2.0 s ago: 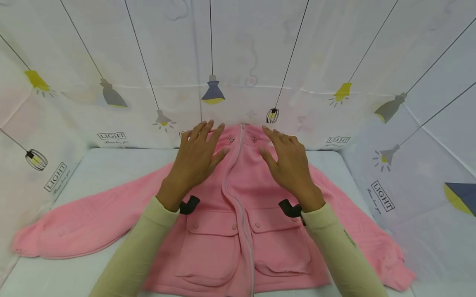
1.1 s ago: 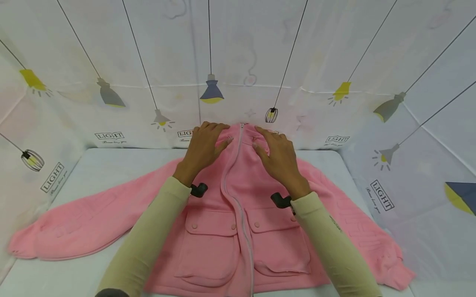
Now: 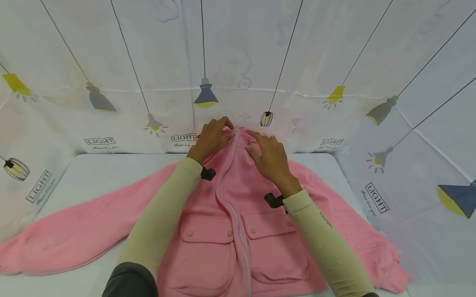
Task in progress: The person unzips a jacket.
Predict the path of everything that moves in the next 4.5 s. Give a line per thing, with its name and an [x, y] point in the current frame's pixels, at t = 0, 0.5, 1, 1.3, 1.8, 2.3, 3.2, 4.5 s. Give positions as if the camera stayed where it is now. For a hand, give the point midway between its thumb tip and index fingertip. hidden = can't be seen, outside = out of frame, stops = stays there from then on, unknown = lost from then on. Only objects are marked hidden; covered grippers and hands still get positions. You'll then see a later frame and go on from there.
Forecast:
left hand: [239, 131] [243, 133] [243, 137] [242, 140] [241, 141] [240, 141] [239, 142] [223, 130]
right hand: [252, 140] [253, 140] [251, 137] [250, 134] [251, 138] [245, 148] [243, 155] [241, 175]

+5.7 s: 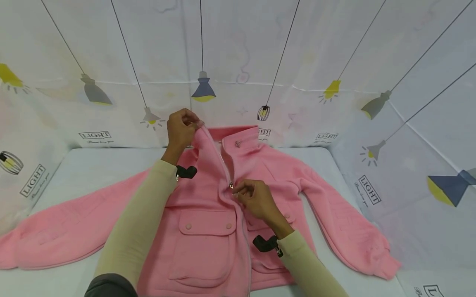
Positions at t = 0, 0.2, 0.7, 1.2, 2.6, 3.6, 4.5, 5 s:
left hand: [206, 121] [205, 121] [199, 119] [197, 120] [192, 120] [188, 119] [183, 119] [187, 123]
right hand: [239, 193] [241, 195] [248, 202] [255, 215] [260, 253] [265, 284] outside [278, 277]

